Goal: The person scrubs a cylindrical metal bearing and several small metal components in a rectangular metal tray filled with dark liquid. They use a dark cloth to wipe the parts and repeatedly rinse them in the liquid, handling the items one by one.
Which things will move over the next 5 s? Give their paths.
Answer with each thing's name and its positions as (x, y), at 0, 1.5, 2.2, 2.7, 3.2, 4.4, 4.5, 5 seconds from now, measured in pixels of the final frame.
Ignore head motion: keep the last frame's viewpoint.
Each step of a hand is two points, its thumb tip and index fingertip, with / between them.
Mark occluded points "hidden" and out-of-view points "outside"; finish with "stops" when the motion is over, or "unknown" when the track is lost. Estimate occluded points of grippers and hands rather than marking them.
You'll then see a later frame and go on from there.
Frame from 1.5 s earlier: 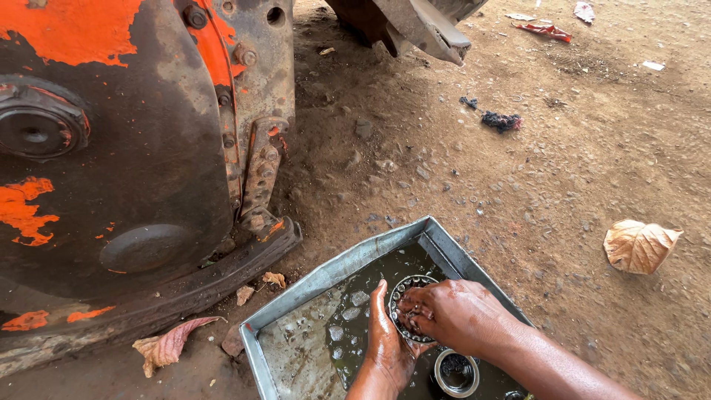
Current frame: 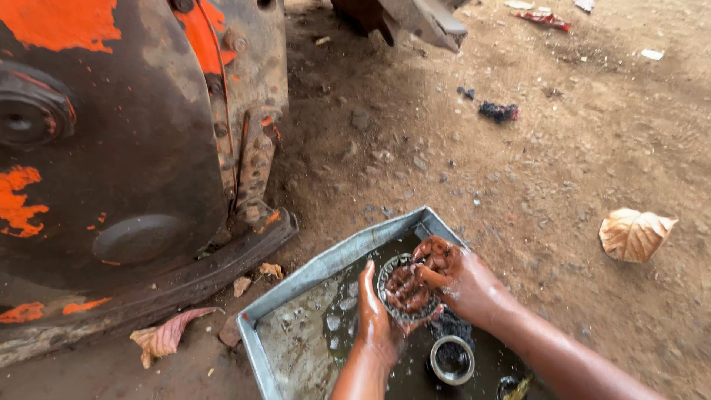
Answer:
roller bearing with cage and rollers: (409, 288) (399, 274) (404, 279) (408, 285) (409, 285) (419, 299) stops
left hand: (366, 260)/(413, 266) (358, 256)/(400, 256) (360, 257)/(405, 259) (365, 259)/(408, 267) (374, 262)/(414, 264) (387, 280)/(420, 283) stops
right hand: (417, 279)/(414, 276) (394, 293)/(391, 274) (393, 291)/(396, 280) (409, 281)/(408, 258) (405, 285)/(404, 262) (414, 285)/(406, 256) (415, 287)/(412, 264) (417, 285)/(416, 258)

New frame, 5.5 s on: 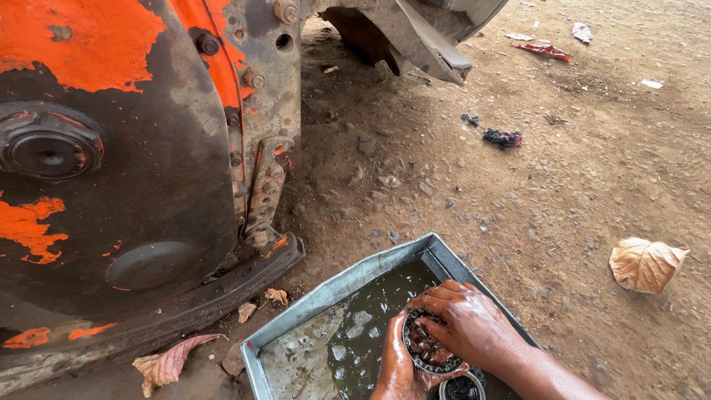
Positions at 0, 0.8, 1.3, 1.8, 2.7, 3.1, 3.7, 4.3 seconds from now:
right hand: (426, 327)/(411, 301) (424, 320)/(416, 295) (425, 334)/(418, 309) (429, 322)/(428, 299) (425, 335)/(419, 311) (425, 324)/(421, 306) (427, 321)/(424, 300) (418, 337)/(420, 320)

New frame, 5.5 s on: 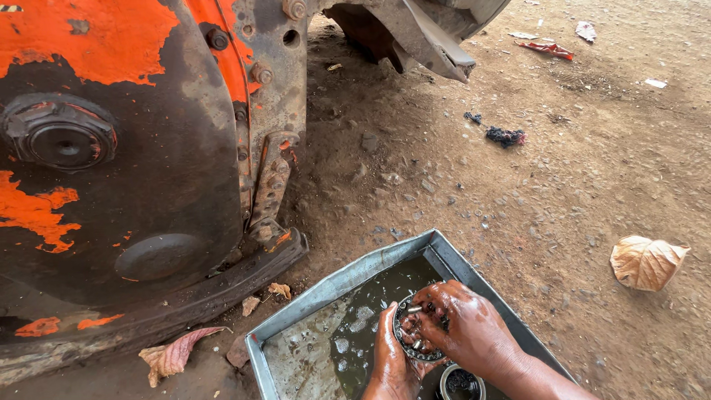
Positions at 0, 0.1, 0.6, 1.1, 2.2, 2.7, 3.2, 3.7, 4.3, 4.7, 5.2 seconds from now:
left hand: (391, 303)/(424, 306) (391, 304)/(424, 307) (391, 305)/(426, 310) (392, 306)/(428, 309) (390, 302)/(426, 308) (391, 301)/(427, 307) (391, 304)/(426, 309) (394, 303)/(429, 307) (394, 304)/(431, 310) (395, 304)/(437, 311) (394, 306)/(439, 314)
right hand: (416, 324)/(417, 299) (415, 324)/(415, 304) (410, 330)/(410, 314) (411, 327)/(408, 308) (419, 327)/(421, 308) (414, 327)/(419, 309) (411, 330)/(408, 312) (412, 326)/(411, 307) (411, 326)/(414, 303) (430, 349)/(419, 332) (424, 352)/(423, 340)

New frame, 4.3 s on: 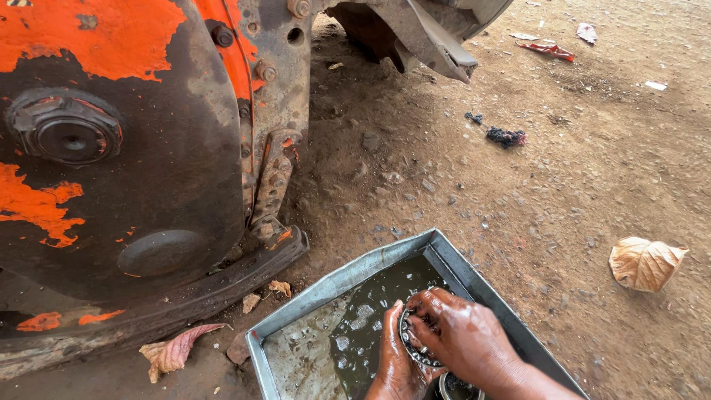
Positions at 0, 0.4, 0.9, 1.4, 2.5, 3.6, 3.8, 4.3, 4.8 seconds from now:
right hand: (412, 324)/(415, 302) (431, 348)/(420, 331) (425, 351)/(423, 339) (422, 350)/(420, 339) (424, 354)/(420, 343) (422, 320)/(414, 304) (423, 326)/(415, 319) (411, 343)/(411, 327) (411, 339)/(407, 336)

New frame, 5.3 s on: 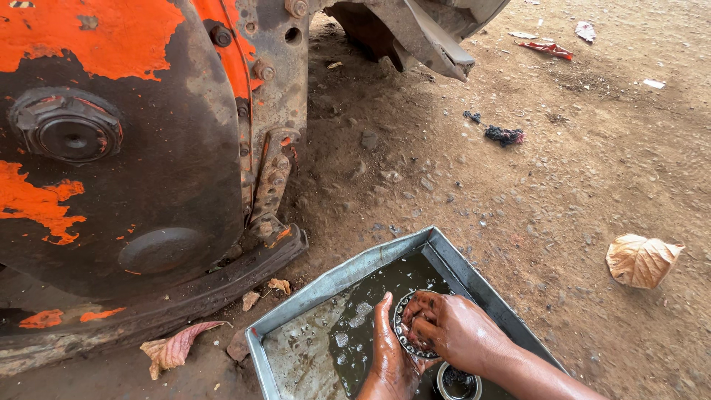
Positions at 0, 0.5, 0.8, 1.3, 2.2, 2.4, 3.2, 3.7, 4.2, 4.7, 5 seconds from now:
roller bearing with cage and rollers: (423, 323) (423, 324) (418, 321) (417, 322) (409, 317) (411, 317) (417, 320) (417, 318) (415, 316) (421, 322) (425, 326)
plain metal bearing ring: (459, 382) (459, 382) (459, 382) (460, 378) (457, 281) (457, 315) (468, 356) stops
left hand: (383, 294)/(430, 301) (383, 292)/(432, 299) (378, 291)/(423, 302) (374, 291)/(420, 301) (368, 290)/(414, 296) (369, 289)/(416, 295) (372, 289)/(422, 299) (371, 287)/(420, 299) (372, 284)/(421, 297) (377, 287)/(432, 298) (379, 290)/(429, 297)
right hand: (415, 328)/(412, 327) (429, 295)/(424, 294) (455, 311)/(467, 312) (454, 398)/(451, 383) (465, 278)/(464, 271) (454, 322)/(460, 315) (433, 299)/(432, 284) (421, 313)/(414, 295) (426, 305)/(420, 289) (416, 318)/(410, 278) (418, 321)/(411, 283)

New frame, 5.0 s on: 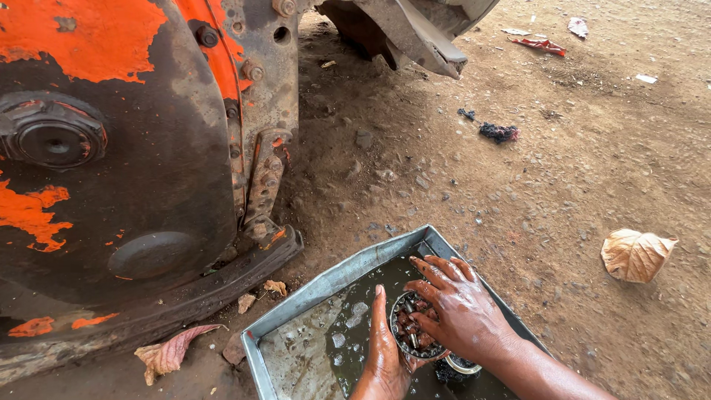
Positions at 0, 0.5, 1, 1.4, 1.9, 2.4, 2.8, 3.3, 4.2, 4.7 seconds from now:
left hand: (375, 289)/(425, 296) (379, 291)/(428, 306) (378, 290)/(423, 298) (374, 290)/(420, 300) (374, 292)/(422, 297) (376, 289)/(424, 303) (374, 288)/(416, 299) (369, 287)/(416, 297) (373, 287)/(415, 299) (382, 299)/(413, 314)
right hand: (414, 320)/(406, 282) (420, 315)/(413, 288) (416, 312)/(421, 287) (414, 314)/(414, 290) (412, 321)/(413, 299) (428, 281)/(428, 268) (416, 318)/(406, 297) (417, 321)/(413, 299) (430, 307)/(422, 293) (416, 348)/(410, 314)

